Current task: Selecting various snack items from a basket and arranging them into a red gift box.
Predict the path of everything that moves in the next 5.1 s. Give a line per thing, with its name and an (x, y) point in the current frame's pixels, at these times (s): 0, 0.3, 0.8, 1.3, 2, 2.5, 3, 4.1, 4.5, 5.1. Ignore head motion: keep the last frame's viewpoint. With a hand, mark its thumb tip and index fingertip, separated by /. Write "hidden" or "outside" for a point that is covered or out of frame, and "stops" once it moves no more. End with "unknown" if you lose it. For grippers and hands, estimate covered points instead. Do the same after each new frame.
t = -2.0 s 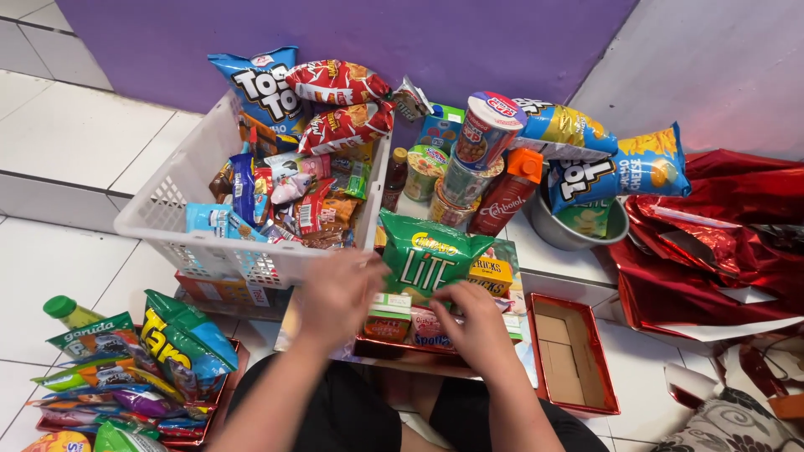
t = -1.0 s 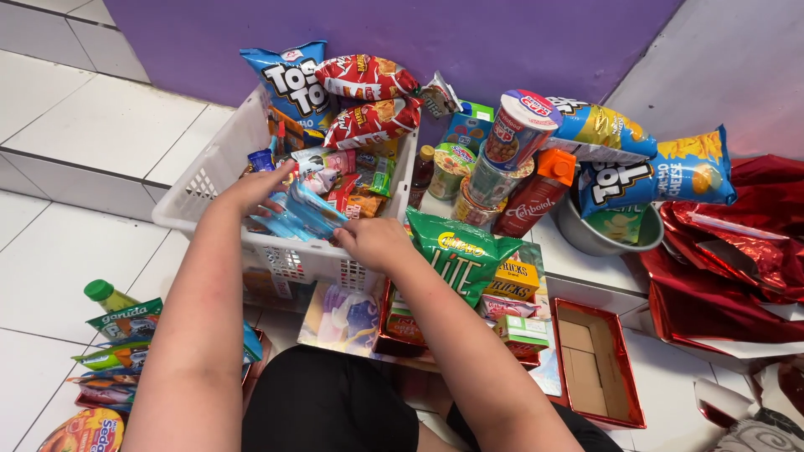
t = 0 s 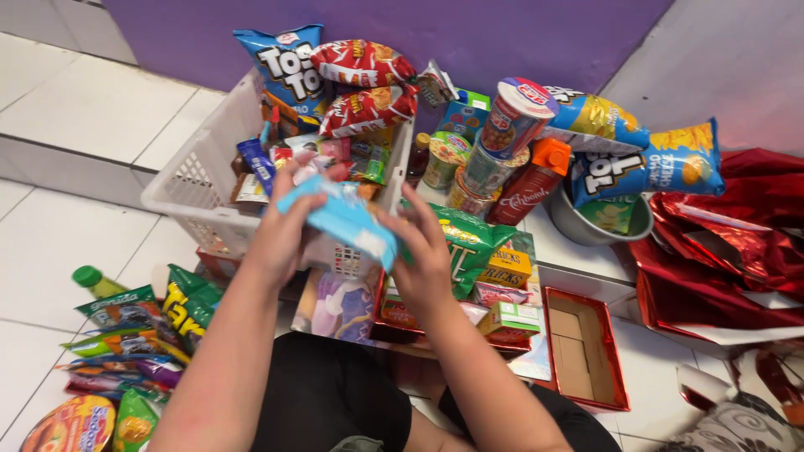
light blue snack packet: (342, 220) (545, 269) (524, 290) (491, 280) (462, 284) hidden hidden (462, 293) stops
small red snack packet: hidden hidden hidden hidden hidden hidden hidden (444, 347) (469, 378) (579, 288)
left hand: (324, 196)/(309, 154) (423, 306)/(415, 262) (441, 285)/(445, 290) (445, 296)/(441, 300) (448, 299)/(444, 295) (337, 206)/(332, 204) (320, 225)/(307, 219) (418, 375)/(424, 335) (439, 386)/(449, 369) (488, 333)/(493, 315)
right hand: (373, 240)/(379, 213) (558, 293)/(573, 277) (555, 298)/(547, 270) (509, 278)/(495, 260) (473, 293)/(467, 281) (387, 223)/(383, 221) (340, 217)/(340, 221) (445, 369)/(447, 343) (485, 399)/(478, 374) (596, 303)/(600, 284)

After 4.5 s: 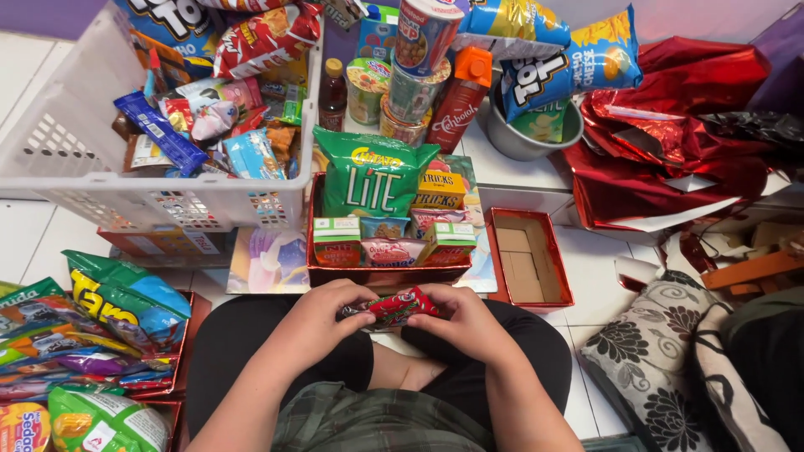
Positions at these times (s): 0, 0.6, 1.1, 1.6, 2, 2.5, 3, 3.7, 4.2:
small red snack packet: (396, 308) (490, 197) (434, 183) (473, 176) (452, 193) (424, 209) (420, 210) (436, 211) (437, 214)
left hand: (366, 322)/(374, 304) (408, 260)/(411, 242) (414, 198)/(408, 201) (417, 191)/(418, 197) (415, 182)/(420, 187) (413, 187)/(420, 175) (405, 212)/(406, 199) (416, 219)/(413, 201) (415, 222)/(417, 202)
right hand: (414, 324)/(405, 302) (507, 210)/(508, 190) (444, 186)/(436, 175) (487, 186)/(480, 171) (465, 206)/(455, 194) (437, 213)/(431, 202) (430, 214)/(427, 200) (448, 209)/(444, 204) (456, 204)/(450, 196)

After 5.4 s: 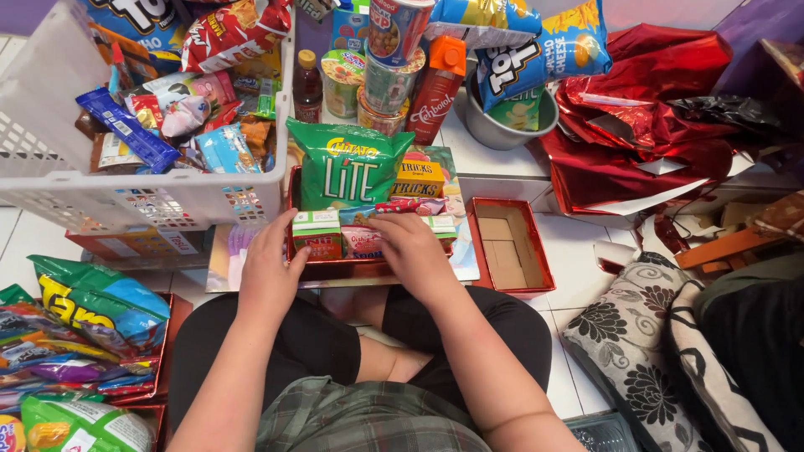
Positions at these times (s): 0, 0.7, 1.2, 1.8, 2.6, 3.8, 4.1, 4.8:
blue Goriorio cookie bar: (127, 129) (127, 129) (127, 129) (127, 129) (127, 129) (375, 276) (403, 288) (422, 301)
left hand: (307, 251)/(294, 209) (303, 256)/(294, 212) (288, 239)/(285, 214) (108, 106)/(105, 100) (200, 162)/(150, 120) (360, 308)/(363, 289) (370, 319)/(377, 292) (393, 332)/(394, 316)
right hand: (379, 243)/(367, 224) (341, 263)/(341, 234) (349, 262)/(347, 239) (212, 160)/(215, 164) (215, 152)/(224, 163) (405, 258)/(395, 250) (425, 277)/(421, 255) (463, 269)/(458, 256)

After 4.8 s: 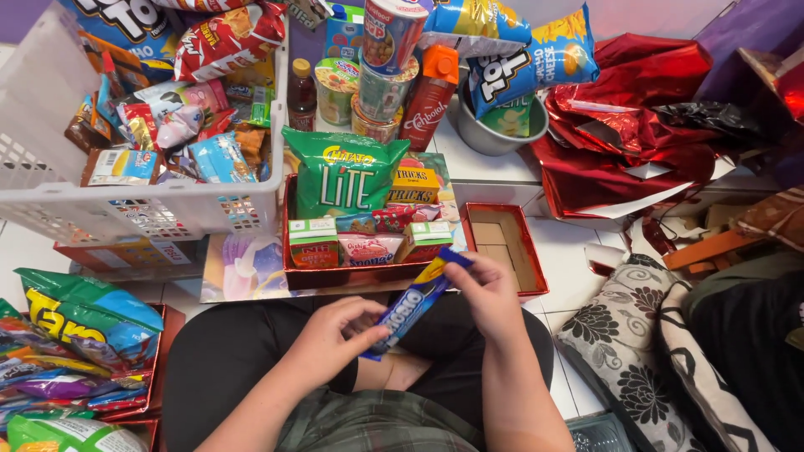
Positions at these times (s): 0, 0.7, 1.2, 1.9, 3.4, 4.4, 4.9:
blue Goriorio cookie bar: (412, 304) (449, 170) (466, 159) (415, 302) (327, 174) (301, 193) (298, 200)
left hand: (384, 336)/(385, 319) (391, 316)/(398, 289) (386, 267)/(370, 225) (413, 312)/(414, 260) (270, 219)/(272, 206) (285, 237)/(288, 230) (286, 232)/(288, 225)
right hand: (452, 271)/(447, 259) (454, 182)/(453, 173) (477, 167)/(483, 153) (424, 314)/(418, 307) (312, 194)/(322, 184) (309, 189)/(304, 176) (304, 201)/(300, 186)

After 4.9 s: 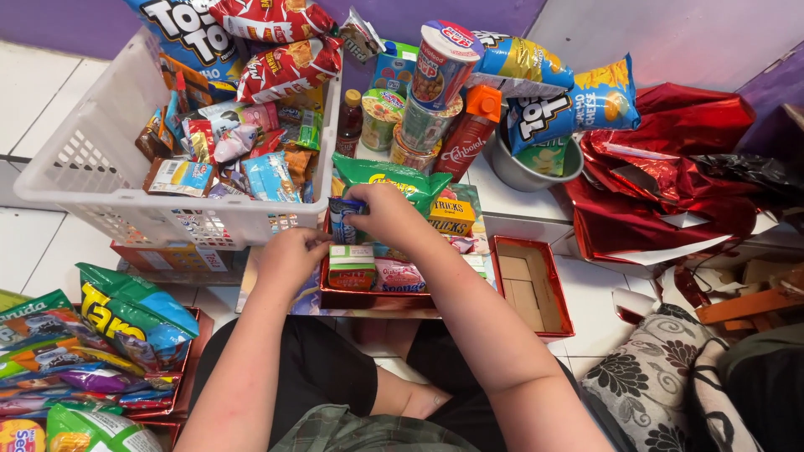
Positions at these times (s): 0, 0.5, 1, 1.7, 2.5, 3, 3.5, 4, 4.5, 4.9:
light blue snack packet: (270, 178) (270, 178) (270, 178) (270, 178) (275, 179) (245, 196) (239, 200) (241, 180) (207, 132) (257, 170)
left hand: (326, 249)/(328, 242) (328, 248)/(331, 241) (328, 255)/(330, 248) (243, 184)/(246, 185) (206, 218)/(223, 166) (207, 188)/(202, 184) (222, 196)/(218, 175) (214, 186)/(206, 172) (186, 129)/(179, 132) (216, 142)/(226, 153)
right hand: (350, 222)/(346, 208) (350, 227)/(347, 207) (348, 233)/(345, 210) (287, 191)/(289, 191) (291, 193)/(265, 169) (314, 171)/(314, 178) (266, 150)/(250, 148) (291, 218)/(292, 204) (243, 162)/(239, 160) (283, 164)/(287, 166)

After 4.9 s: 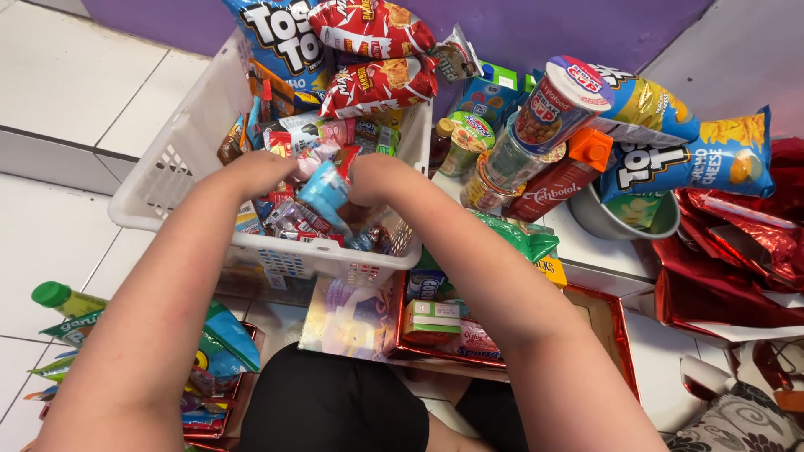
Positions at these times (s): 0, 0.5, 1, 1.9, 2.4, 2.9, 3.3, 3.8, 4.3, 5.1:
long red and gold snack packet: (277, 163) (278, 166) (291, 143) (329, 127) (337, 127) (338, 144) (296, 210) (314, 212) (302, 213) (311, 218)
left hand: (293, 166)/(299, 175) (266, 198)/(260, 193) (284, 186)/(286, 180) (280, 206)/(266, 191) (303, 172)/(299, 177) (272, 196)/(261, 196) (255, 89)/(257, 89) (282, 92)/(277, 86) (262, 101)/(260, 90) (258, 226)/(244, 199)
right hand: (357, 193)/(360, 193) (354, 218)/(346, 214) (352, 214)/(346, 212) (347, 164)/(350, 155) (350, 159)/(353, 143) (352, 176)/(358, 162) (344, 218)/(343, 210) (350, 217)/(347, 217) (349, 219)/(342, 216) (371, 144)/(347, 158)

